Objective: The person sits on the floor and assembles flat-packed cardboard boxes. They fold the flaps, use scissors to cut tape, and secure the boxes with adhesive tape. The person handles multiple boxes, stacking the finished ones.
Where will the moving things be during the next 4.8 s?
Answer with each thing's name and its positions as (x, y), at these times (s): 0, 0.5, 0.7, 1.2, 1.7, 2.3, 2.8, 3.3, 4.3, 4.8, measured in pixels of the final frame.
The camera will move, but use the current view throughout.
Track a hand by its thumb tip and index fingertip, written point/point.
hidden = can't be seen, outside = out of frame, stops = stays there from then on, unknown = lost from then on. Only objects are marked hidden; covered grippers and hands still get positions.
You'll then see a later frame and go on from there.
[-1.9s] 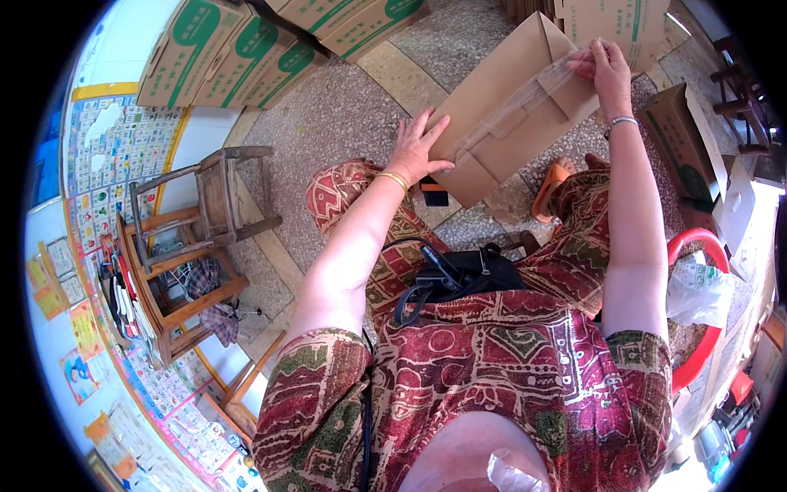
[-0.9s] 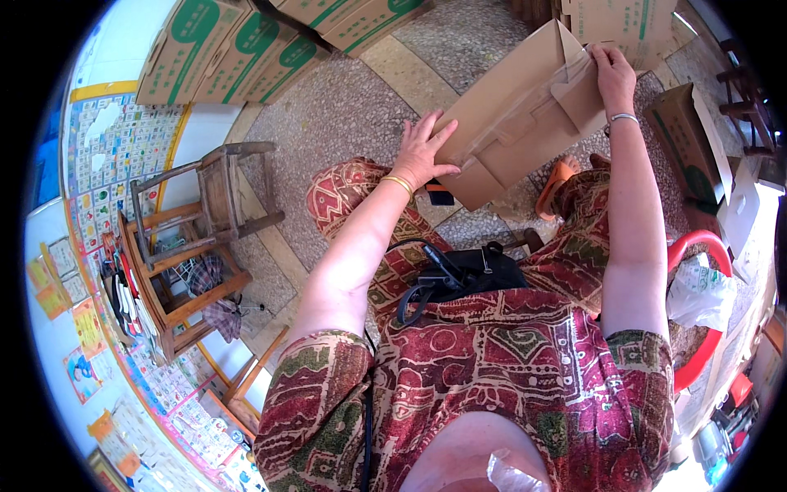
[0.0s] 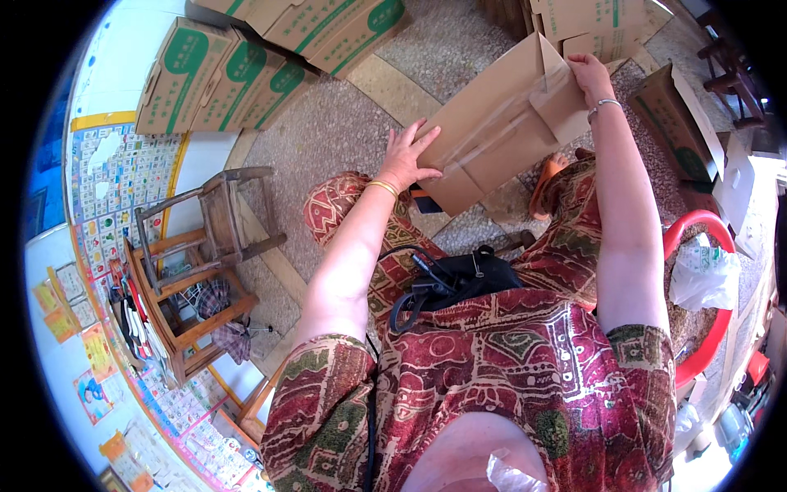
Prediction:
brown cardboard box with green print: (502, 125) (512, 114) (505, 110) (511, 106) (508, 102) (524, 106) (531, 104) (530, 101) (525, 120) (524, 117)
yellow tape roll in blue and orange dispenser: (425, 200) (422, 173) (423, 175) (427, 170) (424, 173) (439, 171) (442, 173) (445, 170) stops
left hand: (439, 176)/(440, 128) (449, 147)/(460, 100) (447, 144)/(455, 96) (458, 133)/(458, 89) (452, 132)/(452, 91) (473, 131)/(475, 91) (477, 134)/(479, 94) (477, 130)/(477, 89) (447, 108)/(432, 88) (449, 116)/(434, 113)
right hand: (566, 58)/(567, 57) (612, 67)/(624, 61) (538, 69)/(534, 42) (502, 147)/(483, 121) (534, 74)/(538, 48) (554, 72)/(571, 45) (483, 110)/(475, 76) (495, 83)/(490, 53) (582, 47)/(601, 34) (585, 36)/(605, 30)

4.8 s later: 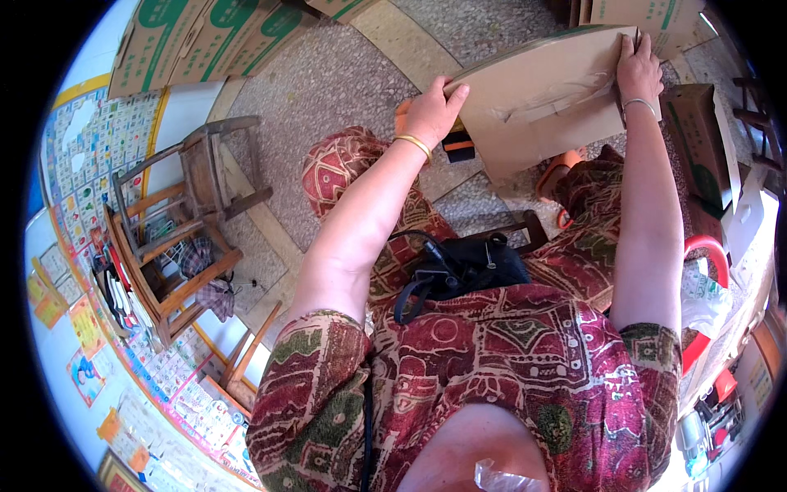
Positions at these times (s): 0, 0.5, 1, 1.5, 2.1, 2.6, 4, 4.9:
brown cardboard box with green print: (547, 101) (550, 105) (546, 99) (541, 79) (543, 76) (531, 73) (474, 61) (465, 87)
yellow tape roll in blue and orange dispenser: (457, 143) (461, 161) (456, 149) (439, 128) (444, 126) (441, 124) hidden hidden
left hand: (467, 87)/(448, 80) (460, 99)/(445, 98) (482, 111)/(437, 59) (469, 83)/(412, 38) (467, 79)/(409, 34) (469, 78)/(411, 38) (375, 61)/(367, 60) (359, 73)/(368, 78)
right hand: (626, 34)/(646, 33) (619, 30)/(642, 23) (629, 34)/(649, 38) (482, 70)/(487, 31) (520, 51)/(533, 19) (616, 53)/(639, 46) (572, 85)/(590, 73) (532, 110)/(563, 82)

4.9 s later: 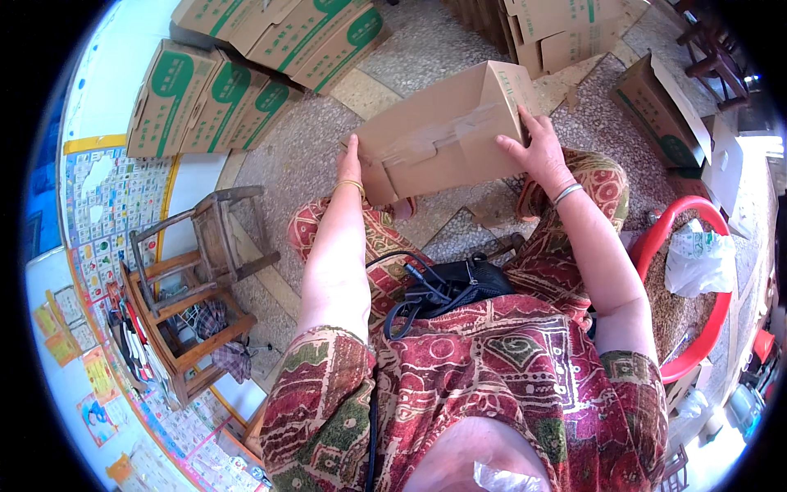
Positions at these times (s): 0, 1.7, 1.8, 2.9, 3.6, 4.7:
brown cardboard box with green print: (443, 133) (464, 122) (466, 122) (478, 108) (468, 84) (470, 102)
yellow tape roll in blue and orange dispenser: hidden (402, 179) (403, 179) (421, 169) (433, 163) (432, 161)
left hand: (351, 135)/(360, 140) (396, 124)/(386, 127) (393, 125)/(386, 128) (423, 146)/(407, 139) (435, 145)/(417, 134) (425, 139)/(420, 136)
right hand: (500, 139)/(524, 106) (460, 153)/(445, 126) (460, 151)/(446, 125) (503, 126)/(509, 128) (508, 90)/(522, 96) (601, 104)/(599, 93)

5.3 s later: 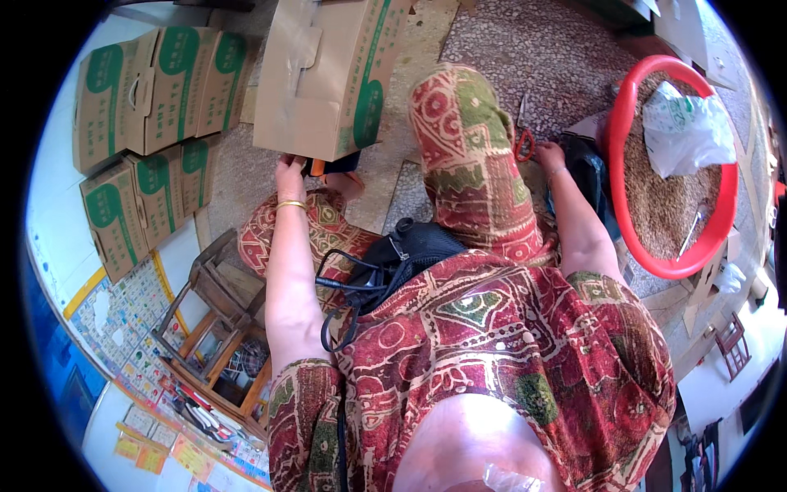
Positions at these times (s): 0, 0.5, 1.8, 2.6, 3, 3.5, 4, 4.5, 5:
yellow tape roll in blue and orange dispenser: (327, 164) hidden (334, 155) (344, 122) (336, 125) (343, 129) (349, 130) (350, 133) (349, 136)
orange-handled scissors: (525, 133) hidden (593, 106) (402, 151) (404, 134) (420, 129) (416, 114) (404, 122) (402, 124)
left hand: (301, 149)/(297, 142) (292, 175)/(292, 166) (316, 145)/(316, 138) (346, 109)/(330, 122) (350, 108)/(333, 110) (351, 115)/(345, 115) (362, 119)/(353, 118) (363, 122)/(354, 120) (365, 125)/(353, 125)
right hand: (538, 145)/(538, 144) (531, 186)/(538, 186) (606, 106)/(587, 96) (395, 169)/(389, 140) (392, 148)/(393, 126) (407, 145)/(405, 110) (404, 128)/(401, 92) (391, 136)/(387, 101) (394, 137)/(387, 105)

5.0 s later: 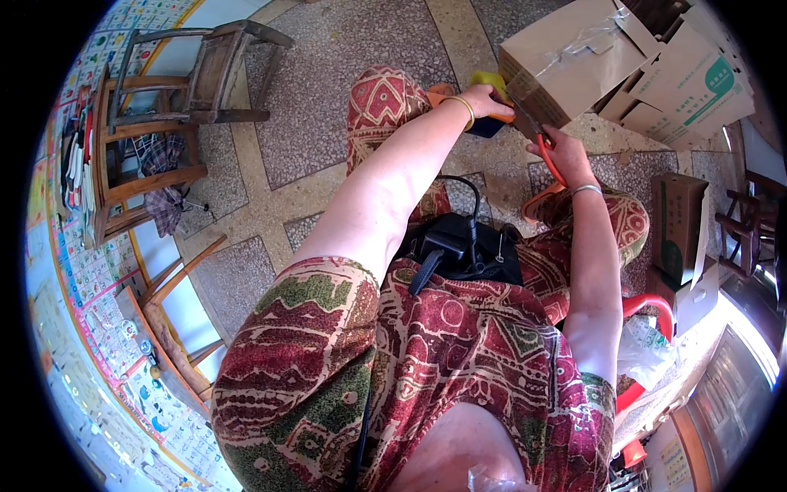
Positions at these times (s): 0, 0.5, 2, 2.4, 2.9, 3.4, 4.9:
yellow tape roll in blue and orange dispenser: (489, 103) (491, 98) (471, 138) (472, 156) (466, 169) (442, 187) (477, 168)
orange-handled scissors: (540, 148) (531, 129) (539, 185) (540, 185) (541, 180) (563, 186) hidden
left hand: (515, 115)/(496, 101) (511, 121)/(495, 105) (477, 159)/(473, 143) (474, 180)/(477, 155) (461, 208)/(482, 167) (441, 211)/(464, 218) (488, 31)/(487, 27)
right hand: (529, 147)/(543, 126) (520, 138)/(537, 117) (540, 190)/(551, 171) (538, 193)/(553, 174) (536, 195)/(551, 169) (555, 214)/(576, 176) (544, 263)/(540, 259)

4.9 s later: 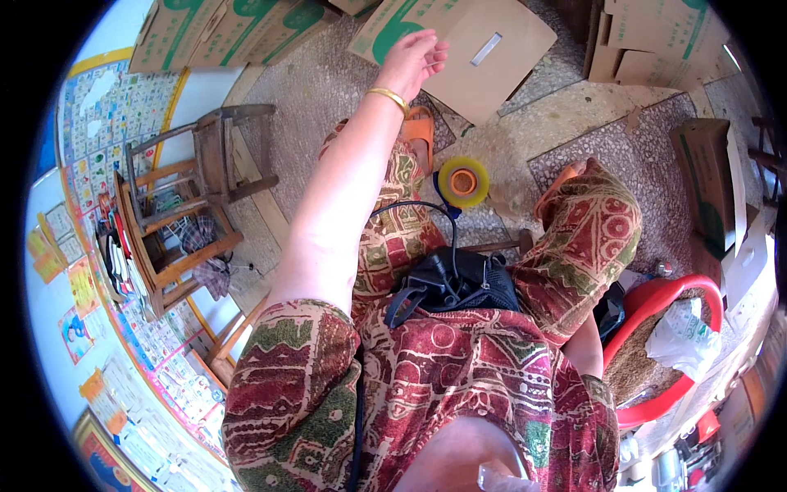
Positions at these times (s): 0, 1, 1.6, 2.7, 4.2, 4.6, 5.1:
brown cardboard box with green print: (465, 49) (465, 49) (493, 64) (460, 55) (550, 208) outside (673, 410)
left hand: (433, 39)/(435, 33) (427, 25)/(437, 18) (436, 32)/(448, 27) (326, 55)/(340, 48) (491, 130)/(481, 25) (658, 204)/(718, 161) (653, 252)/(731, 232)
right hand: (585, 247)/(580, 244) (613, 83)/(612, 92) (550, 116)/(545, 125) (647, 120)/(622, 104) (594, 156)/(587, 154) (709, 211)/(723, 205) (698, 288)/(727, 313)

